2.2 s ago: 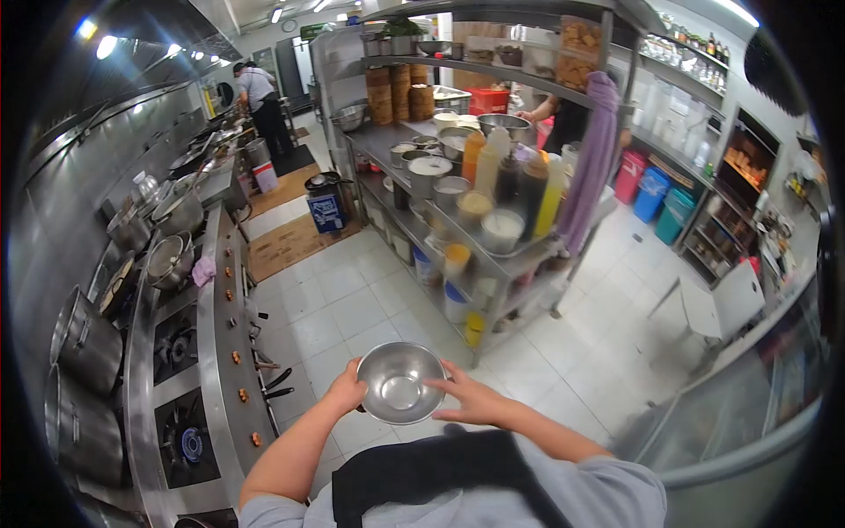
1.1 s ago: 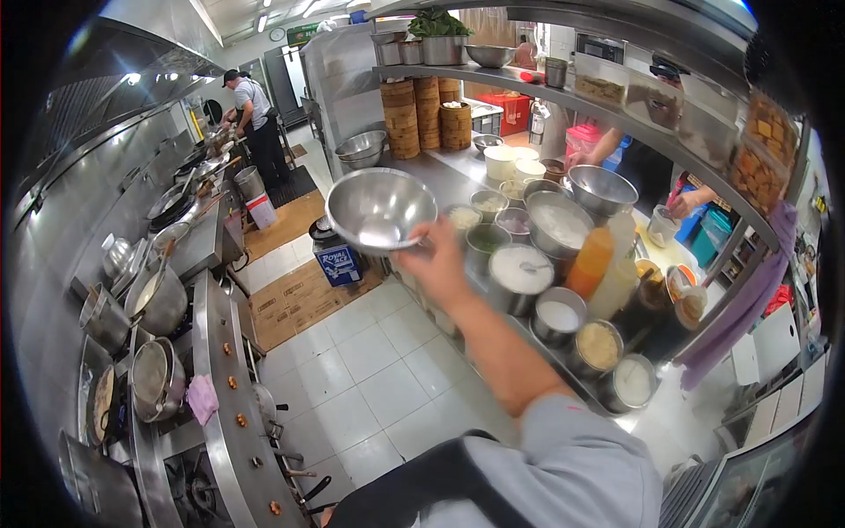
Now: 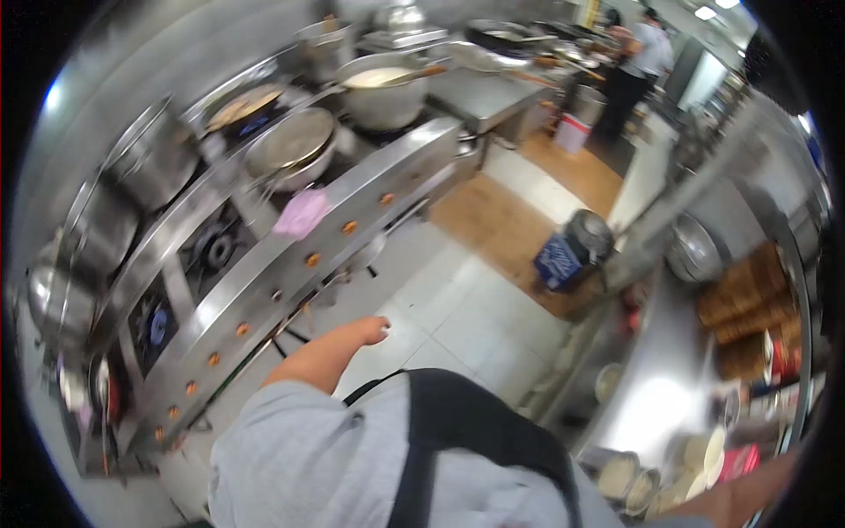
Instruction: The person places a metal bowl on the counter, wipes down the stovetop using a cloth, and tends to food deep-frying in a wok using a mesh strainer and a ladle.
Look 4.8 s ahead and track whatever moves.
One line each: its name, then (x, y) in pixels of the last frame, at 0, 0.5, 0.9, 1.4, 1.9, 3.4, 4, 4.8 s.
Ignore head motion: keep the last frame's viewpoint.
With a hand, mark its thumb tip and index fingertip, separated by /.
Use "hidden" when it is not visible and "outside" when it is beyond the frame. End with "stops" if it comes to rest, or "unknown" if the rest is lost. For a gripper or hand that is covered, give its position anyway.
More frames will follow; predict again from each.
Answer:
pink cloth: (301, 214) (301, 214) (302, 205) (332, 219) (268, 221) (276, 240) (277, 240) (284, 227)
left hand: (383, 335)/(387, 323) (323, 248)/(309, 223) (311, 209)/(306, 191) (312, 204)/(327, 202) (284, 219)/(274, 206) (297, 243)/(280, 213) (298, 244)/(280, 212) (300, 236)/(287, 207)

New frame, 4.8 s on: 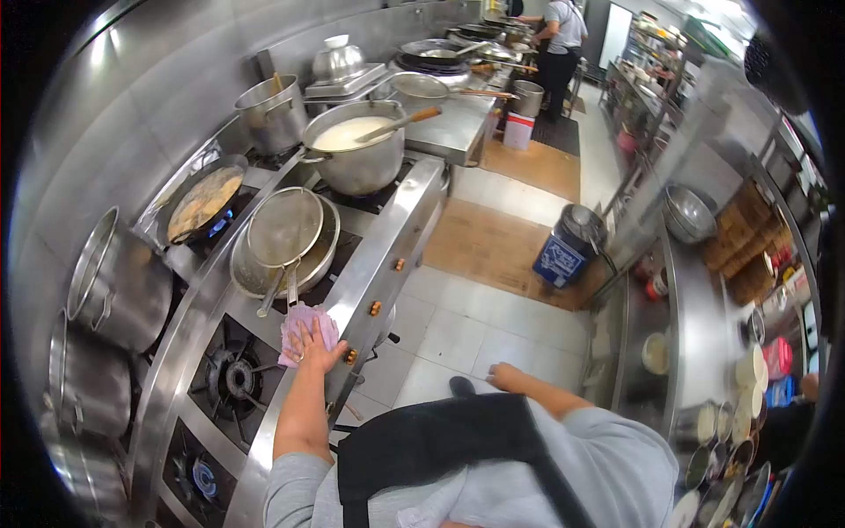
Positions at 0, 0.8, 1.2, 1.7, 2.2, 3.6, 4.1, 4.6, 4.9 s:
pink cloth: (308, 333) (315, 331) (314, 331) (311, 335) (311, 335) (263, 370) (250, 350) (217, 240) (217, 240)
mesh strainer with metal handle: (285, 227) (285, 227) (285, 227) (227, 162) (222, 128) (193, 175) (191, 174) (195, 151) (210, 146)
steel ladle: (276, 282) (276, 282) (276, 282) (276, 282) (276, 282) (276, 282) (276, 282) (276, 282) (283, 242)
left hand: (346, 344)/(315, 315) (320, 330)/(308, 318) (293, 315)/(311, 312) (362, 312)/(361, 313) (322, 374)/(316, 366) (294, 394)/(267, 397) (292, 391)/(265, 392) (237, 329)/(250, 332) (249, 280)/(270, 274)
right hand: (487, 374)/(494, 375) (474, 350)/(478, 351) (400, 308)/(398, 314) (315, 247)/(308, 249) (278, 169)/(275, 163) (235, 181)/(232, 181) (230, 181)/(226, 180) (242, 161)/(238, 158) (263, 159)/(258, 157)

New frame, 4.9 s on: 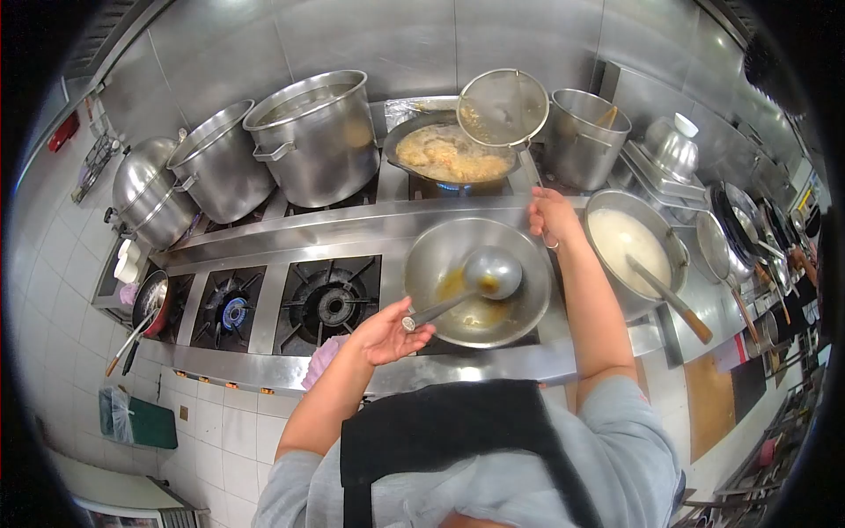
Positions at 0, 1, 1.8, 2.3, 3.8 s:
mesh strainer with metal handle: (503, 108) (489, 245) (528, 151) (441, 110) (439, 129)
steel ladle: (473, 290) (444, 284) (459, 280) (459, 288) (459, 288)
left hand: (405, 297)/(427, 312) (383, 377)/(387, 347) (399, 305)/(423, 318) (337, 360)/(329, 353) (329, 348)/(325, 349)
right hand: (534, 196)/(533, 186) (574, 391)/(571, 368) (569, 329)/(569, 304) (508, 238)/(501, 220) (490, 223)/(491, 210)

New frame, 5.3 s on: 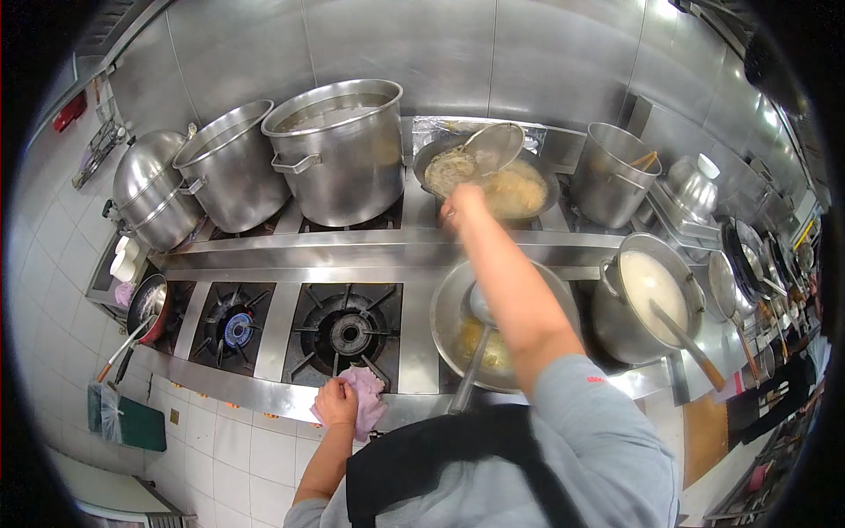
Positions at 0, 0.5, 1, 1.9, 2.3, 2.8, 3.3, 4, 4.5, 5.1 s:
mesh strainer with metal handle: (491, 150) (489, 144) (478, 155) (499, 180) (556, 152) (585, 148) (552, 169) (497, 174) (516, 162) (566, 194)
left hand: (347, 382)/(343, 382) (347, 382)/(343, 382) (347, 382)/(343, 382) (348, 383)/(344, 381) (348, 382)/(344, 380) (419, 377)/(429, 383) (460, 367)/(475, 381) (461, 362)/(476, 376) (469, 374)/(478, 375) (451, 402)/(455, 393)
right hand: (455, 184)/(456, 180) (449, 193)/(449, 191) (480, 222)/(479, 217) (537, 249)/(537, 237) (584, 258)/(582, 239) (596, 259)/(592, 237) (589, 277)/(583, 254) (541, 252)/(540, 237) (549, 256)/(546, 239) (595, 309)/(590, 286)

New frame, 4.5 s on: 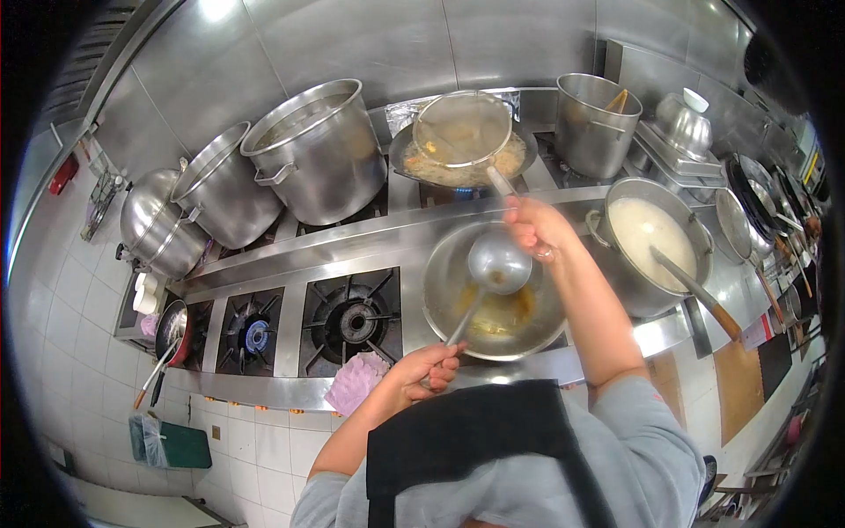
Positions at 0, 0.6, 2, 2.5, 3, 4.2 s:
mesh strainer with metal handle: (462, 128) (516, 148) (520, 214) (508, 229) (497, 243) (499, 90)
left hand: (453, 343)/(465, 345) (433, 373)/(441, 364) (430, 342)/(445, 350) unknown
right hand: (514, 214)/(510, 198) (570, 262)/(563, 239) (589, 392)/(587, 361) unknown

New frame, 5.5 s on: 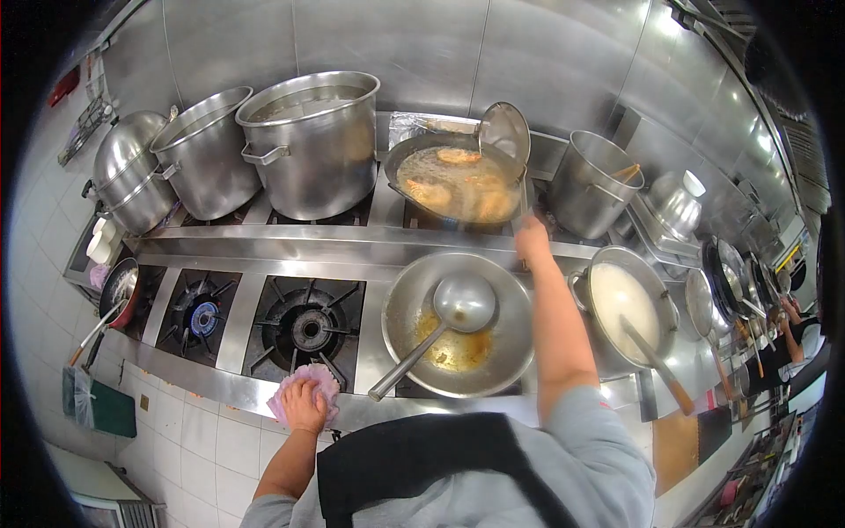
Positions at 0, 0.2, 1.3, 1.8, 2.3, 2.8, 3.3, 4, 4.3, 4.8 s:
mesh strainer with metal handle: (504, 140) (493, 144) (526, 144) (501, 142) (510, 138) (526, 141) (511, 201) (469, 158) (432, 162) (442, 165)
right hand: (521, 231)/(521, 212) (517, 232)/(516, 211) (540, 241)/(543, 225) (519, 233)/(518, 215) (541, 244)/(543, 224) (545, 275)/(546, 253) (563, 369)/(558, 343) (512, 315)/(512, 285) (468, 295)/(468, 268) (462, 279)/(468, 256)

